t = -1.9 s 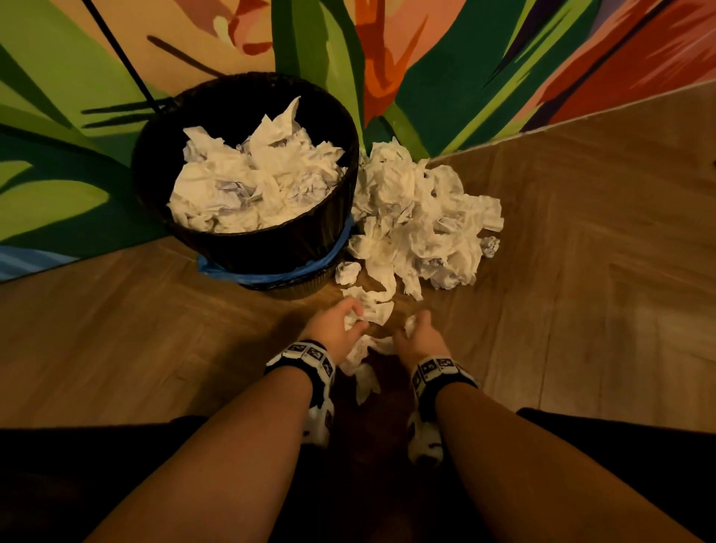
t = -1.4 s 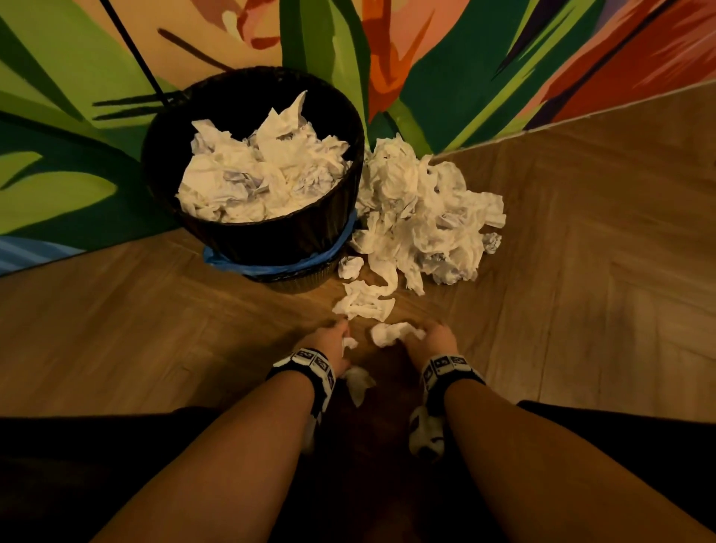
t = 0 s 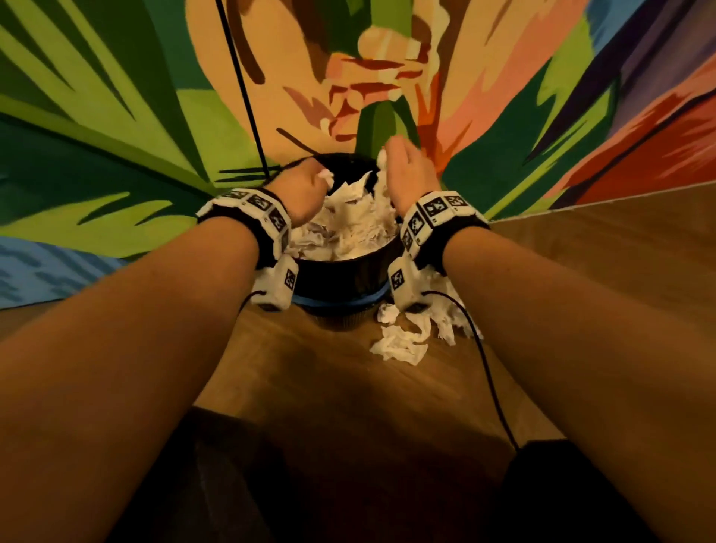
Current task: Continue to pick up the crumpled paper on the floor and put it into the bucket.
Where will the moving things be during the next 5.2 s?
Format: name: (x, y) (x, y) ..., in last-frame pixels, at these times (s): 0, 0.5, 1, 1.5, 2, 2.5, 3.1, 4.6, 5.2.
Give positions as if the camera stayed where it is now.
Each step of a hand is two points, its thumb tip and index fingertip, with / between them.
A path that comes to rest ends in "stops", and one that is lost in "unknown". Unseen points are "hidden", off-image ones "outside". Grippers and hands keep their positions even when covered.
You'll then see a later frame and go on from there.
flat crumpled white paper: (401, 345) (401, 345) (401, 345) (401, 345) (401, 345) (400, 344) (406, 368) (436, 365) (417, 290)
small white paper wad: (387, 313) (387, 313) (387, 313) (387, 313) (387, 313) (387, 313) (386, 319) (401, 359) (444, 232)
left hand: (320, 171)/(322, 179) (333, 256)/(321, 247) (328, 244)/(315, 255) (322, 203)/(316, 216) (465, 277)/(460, 285) (389, 380)/(402, 348) (377, 343)/(373, 345) (396, 379)/(389, 357) (461, 246)/(451, 253)
right hand: (393, 143)/(398, 163) (349, 226)/(360, 235) (347, 236)/(378, 252) (378, 175)/(357, 207) (480, 223)/(458, 251) (426, 345)/(414, 328) (431, 357)/(427, 355) (447, 373)/(445, 367) (458, 223)/(448, 239)

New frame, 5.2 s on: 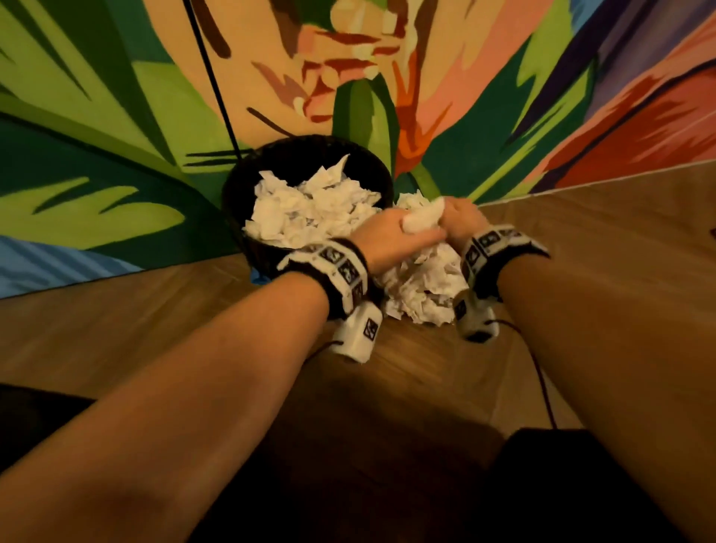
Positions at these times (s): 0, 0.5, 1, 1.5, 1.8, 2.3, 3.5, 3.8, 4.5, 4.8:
flat crumpled white paper: (399, 280) (371, 185) hidden hidden hidden hidden hidden hidden hidden hidden
small white paper wad: (423, 216) (276, 179) hidden hidden hidden hidden hidden hidden hidden hidden
handful of crumpled paper: hidden hidden hidden hidden hidden hidden (403, 276) (398, 286) (398, 300) (398, 306)
left hand: (439, 230)/(429, 238) (277, 185)/(269, 165) (296, 227)/(293, 230) (301, 233)/(287, 246) (296, 219)/(294, 229) (354, 146)/(371, 158) (403, 282)/(397, 287) (389, 296)/(395, 290) (399, 309)/(400, 277) (401, 307)/(395, 302)
right hand: (438, 207)/(427, 224) (357, 191)/(360, 182) (354, 220)/(333, 207) (345, 227)/(362, 248) (343, 214)/(340, 227) (425, 167)/(406, 164) (448, 274)/(441, 280) (460, 276)/(471, 279) (444, 352)/(423, 330) (438, 328)/(444, 330)

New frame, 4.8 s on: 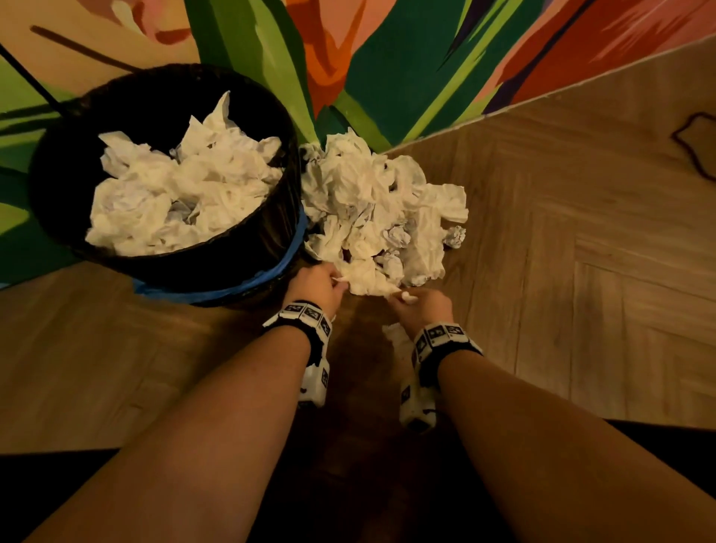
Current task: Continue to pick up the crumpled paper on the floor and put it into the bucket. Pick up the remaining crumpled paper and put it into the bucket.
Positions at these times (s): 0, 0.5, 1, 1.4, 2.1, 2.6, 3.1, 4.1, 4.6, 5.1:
handful of crumpled paper: (341, 279) (336, 280) (345, 134) (144, 93) hidden hidden hidden hidden hidden hidden
crumpled white tissue bunch: (404, 298) (406, 303) (440, 102) (252, 45) hidden hidden hidden hidden hidden hidden
twisted white paper scrap: hidden (346, 318) (346, 318) (346, 318) (346, 318) (346, 318) (346, 318) (330, 327) (329, 285) (345, 293)
crumpled white paper piece: hidden hidden hidden hidden hidden hidden hidden (384, 278) (370, 282) (372, 296)
left hand: (344, 280)/(337, 275) (336, 280)/(341, 274) (343, 144)/(360, 134) (99, 9)/(143, 53) (178, 243)/(158, 241) (201, 227)/(168, 222) (189, 155)/(141, 146) (330, 328)/(325, 321) (327, 297)/(334, 281) (340, 280)/(334, 283)
right hand: (390, 297)/(398, 296) (424, 280)/(430, 292) (413, 107)/(415, 101) outside (210, 219)/(249, 232) (206, 225)/(250, 243) (213, 130)/(224, 145) (383, 296)/(376, 276) (357, 309)/(364, 309) (368, 319)/(378, 305)

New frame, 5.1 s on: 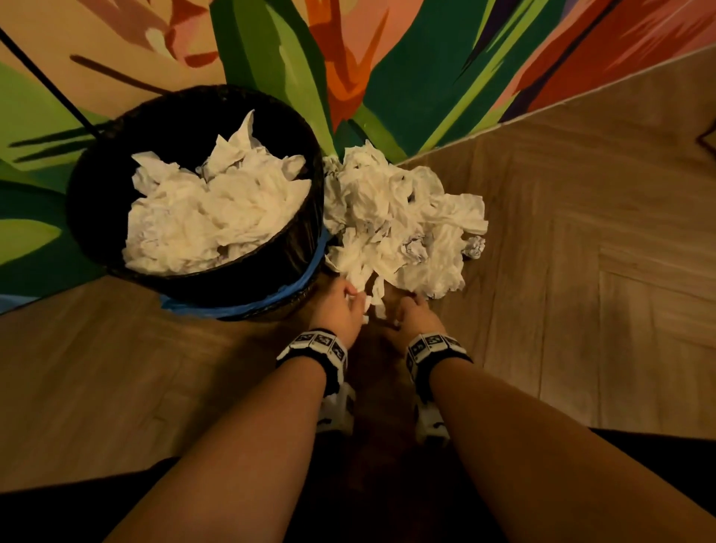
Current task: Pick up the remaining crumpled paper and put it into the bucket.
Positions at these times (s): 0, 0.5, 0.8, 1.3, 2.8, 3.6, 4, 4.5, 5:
twisted white paper scrap: (366, 306) (334, 299) (309, 312) (318, 322) (165, 159) hidden hidden hidden hidden
crumpled white paper piece: (392, 308) (381, 292) (396, 300) (402, 348) (249, 155) hidden hidden hidden hidden
left hand: (360, 293)/(354, 295) (340, 324)/(342, 334) (325, 345)/(321, 303) (313, 355)/(319, 328) (203, 176)/(159, 198) (178, 112)/(159, 128) (208, 236)/(177, 251) (284, 112)/(252, 138) (364, 323)/(358, 301)
right hand: (387, 331)/(397, 317) (382, 327)/(365, 303) (390, 338)/(381, 311) (400, 353)/(407, 334) (240, 176)/(246, 147) (249, 141)/(239, 141) (264, 220)/(294, 241) (384, 116)/(366, 136) (431, 291)/(423, 284)

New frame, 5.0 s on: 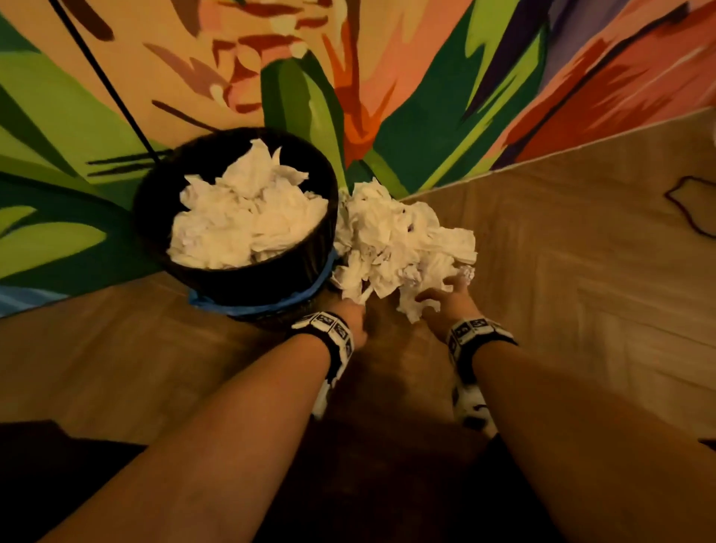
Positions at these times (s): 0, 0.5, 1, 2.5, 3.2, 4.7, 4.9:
white paper strip: (358, 291) (363, 306) (352, 330) (365, 351) (384, 243) hidden hidden
handful of white tissue: (415, 305) (408, 314) (383, 353) (400, 302) (432, 194) hidden hidden
left hand: (364, 333)/(359, 314) (354, 344)/(357, 323) (350, 337)/(338, 346) (343, 346)/(348, 350) (375, 245)/(379, 249) (245, 220)/(234, 230) (243, 238)/(226, 204)
right hand: (425, 309)/(418, 303) (385, 336)/(385, 350) (399, 345)/(393, 340) (389, 294)/(395, 295) (403, 198)/(418, 193) (270, 220)/(271, 222) (285, 224)/(270, 181)

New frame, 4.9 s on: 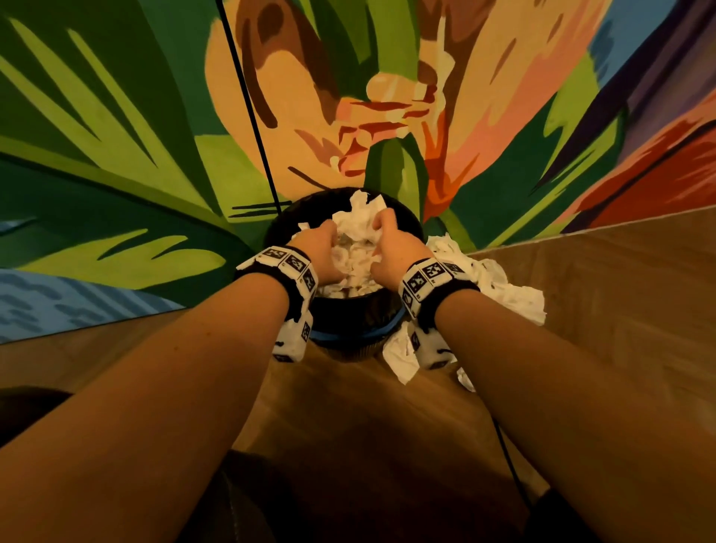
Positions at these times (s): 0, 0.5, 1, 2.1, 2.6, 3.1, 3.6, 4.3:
long crumpled white tissue: (401, 355) (401, 355) (401, 355) (401, 355) (403, 364) (420, 352) (426, 381) (481, 185)
crumpled paper ball: (467, 380) (467, 380) (467, 380) (467, 380) (456, 396) (470, 407) (485, 418) (491, 211)
left hand: (341, 276)/(332, 247) (328, 276)/(318, 269) (327, 272)/(314, 276) (419, 395)/(418, 360) (397, 394)/(397, 388) (418, 373)/(413, 341) (416, 387)/(412, 371) (483, 189)/(483, 174)
right hand: (377, 267)/(370, 232) (377, 262)/(370, 254) (367, 258)/(369, 264) (472, 369)/(467, 355) (453, 409)/(462, 391) (491, 383)/(484, 365) (482, 428)/(477, 412) (465, 213)/(474, 199)

